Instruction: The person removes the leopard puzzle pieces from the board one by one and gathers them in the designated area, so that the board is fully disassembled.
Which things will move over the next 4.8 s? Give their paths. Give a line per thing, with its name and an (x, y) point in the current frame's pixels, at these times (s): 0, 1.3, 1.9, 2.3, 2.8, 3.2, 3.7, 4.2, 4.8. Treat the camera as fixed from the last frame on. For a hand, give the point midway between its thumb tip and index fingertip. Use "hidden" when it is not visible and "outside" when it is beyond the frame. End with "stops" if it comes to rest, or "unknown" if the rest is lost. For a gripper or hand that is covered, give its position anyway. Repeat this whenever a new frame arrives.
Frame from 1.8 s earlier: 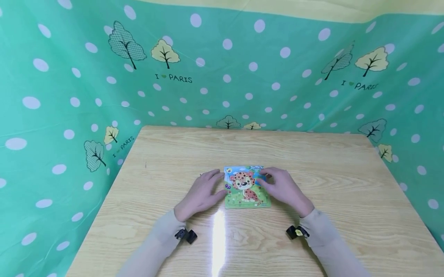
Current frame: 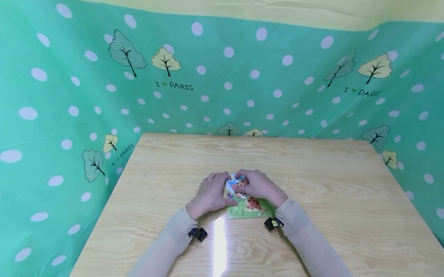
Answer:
puzzle piece with sky and leopard ear: (234, 182) (235, 183) (234, 182) (239, 181) (242, 179) (250, 176) (261, 173) (275, 170) (286, 167)
right hand: (231, 186) (235, 181) (238, 178) (241, 176) (244, 173) (252, 171) (264, 168) (279, 165) (289, 162)

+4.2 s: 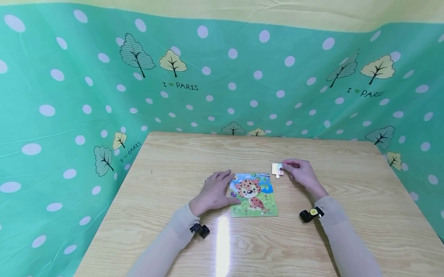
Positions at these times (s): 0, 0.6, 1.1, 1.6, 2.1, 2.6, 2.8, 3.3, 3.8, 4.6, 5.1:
puzzle piece with sky and leopard ear: (277, 169) (288, 166) (300, 163) stops
right hand: (281, 164) (292, 161) (304, 157) (306, 155) (307, 156) (305, 157) (304, 156) (302, 158) (275, 166) (243, 183) (238, 184)

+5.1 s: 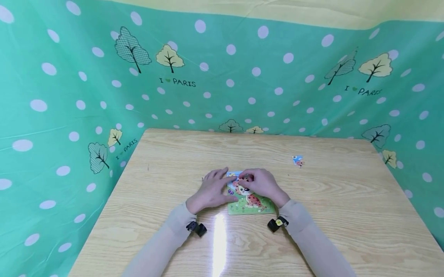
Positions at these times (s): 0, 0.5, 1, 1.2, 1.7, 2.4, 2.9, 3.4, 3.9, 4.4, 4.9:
right hand: (236, 182) (236, 182) (237, 179) (238, 177) (240, 180) (240, 181) (239, 180) (243, 180) (247, 177) (255, 179) (260, 176)

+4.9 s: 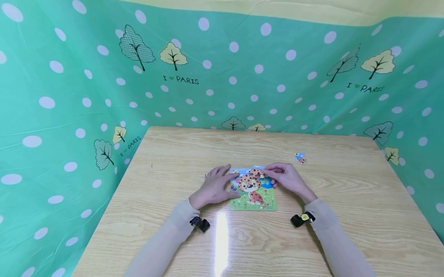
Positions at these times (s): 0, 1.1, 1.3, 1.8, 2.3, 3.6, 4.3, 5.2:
puzzle piece with spotted leopard forehead: (257, 172) (278, 174) (283, 172) (299, 163) (311, 159) (313, 159) hidden (314, 159)
right hand: (262, 173) (284, 168) (290, 166) (307, 160) (321, 156) (324, 157) (307, 158) (264, 169)

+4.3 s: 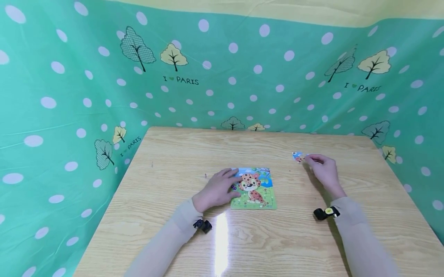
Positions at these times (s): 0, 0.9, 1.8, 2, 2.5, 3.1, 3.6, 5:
right hand: (306, 157) (264, 169) (256, 175) (257, 174) (258, 169) (255, 172) (255, 171) (265, 173)

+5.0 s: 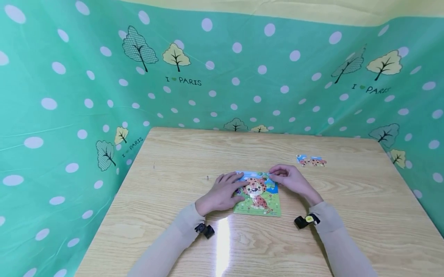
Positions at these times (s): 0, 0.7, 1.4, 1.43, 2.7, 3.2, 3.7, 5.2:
puzzle piece with green leaves and blue sky: (268, 180) (268, 180) (268, 179) (268, 179) (271, 176) (275, 178) (274, 178) (316, 173)
right hand: (268, 176) (269, 176) (271, 174) (271, 174) (273, 172) (278, 173) (280, 176) (319, 165)

